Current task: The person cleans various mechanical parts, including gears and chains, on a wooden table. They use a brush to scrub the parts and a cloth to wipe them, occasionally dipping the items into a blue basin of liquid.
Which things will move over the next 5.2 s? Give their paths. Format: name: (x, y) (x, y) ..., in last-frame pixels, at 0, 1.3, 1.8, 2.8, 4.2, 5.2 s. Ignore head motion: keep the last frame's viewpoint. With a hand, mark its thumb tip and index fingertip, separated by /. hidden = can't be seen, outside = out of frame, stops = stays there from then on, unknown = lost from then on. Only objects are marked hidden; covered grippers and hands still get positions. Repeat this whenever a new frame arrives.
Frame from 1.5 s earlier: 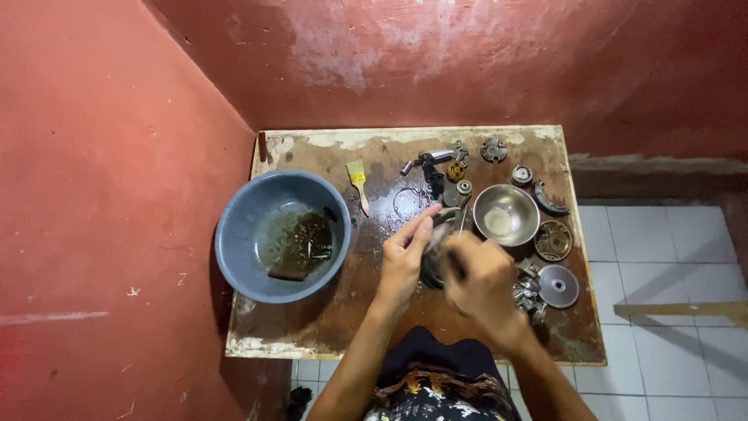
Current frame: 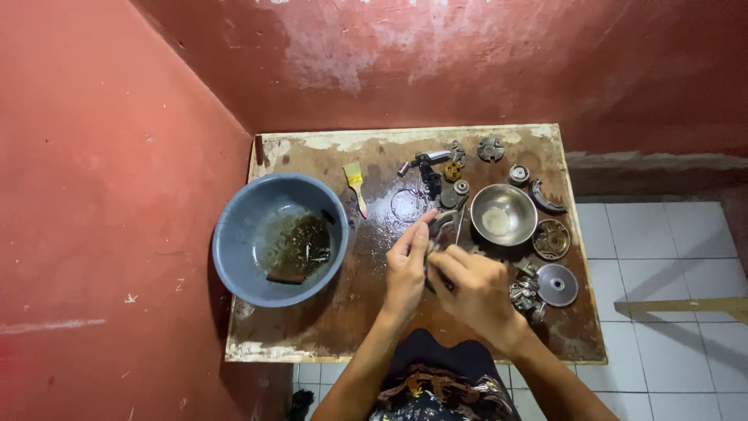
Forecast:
dirty gray cloth: (443, 269) (444, 256) (454, 253) (446, 273) (439, 246) (441, 263)
left hand: (424, 228)/(438, 213) (420, 236)/(421, 213) (445, 262)/(425, 268) (441, 259)/(430, 233) (418, 219)/(435, 214) (433, 221)/(438, 207)
right hand: (430, 265)/(434, 258) (445, 258)/(443, 256) (458, 238)/(455, 232) (440, 277)/(441, 270) (436, 260)/(445, 243) (433, 281)/(431, 256)

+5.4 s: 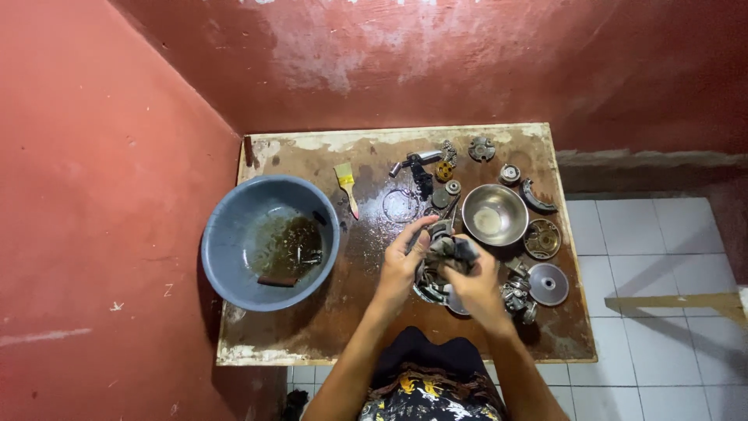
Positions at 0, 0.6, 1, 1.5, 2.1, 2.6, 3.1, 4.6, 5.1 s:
round metal clutch assembly: (435, 262) (435, 258) (439, 260) (411, 256) (401, 272) (413, 267) (426, 280) (414, 270) (428, 283)
dirty gray cloth: (450, 254) (448, 255) (453, 253) (423, 269) (406, 265) (404, 268) (423, 267) (403, 281) (429, 271)
left hand: (426, 232)/(433, 218) (424, 236)/(432, 220) (423, 230)/(440, 220) (411, 228)/(419, 210) (382, 237)/(416, 232) (409, 238)/(424, 242) (427, 257)/(434, 247) (401, 239)/(424, 243) (430, 301)/(433, 253)
right hand: (438, 267)/(438, 248) (436, 268)/(436, 250) (444, 267)/(441, 246) (422, 285)/(414, 245) (421, 287)/(411, 279) (410, 294)/(407, 292) (439, 255)/(432, 261) (424, 290)/(412, 283) (440, 247)/(432, 255)

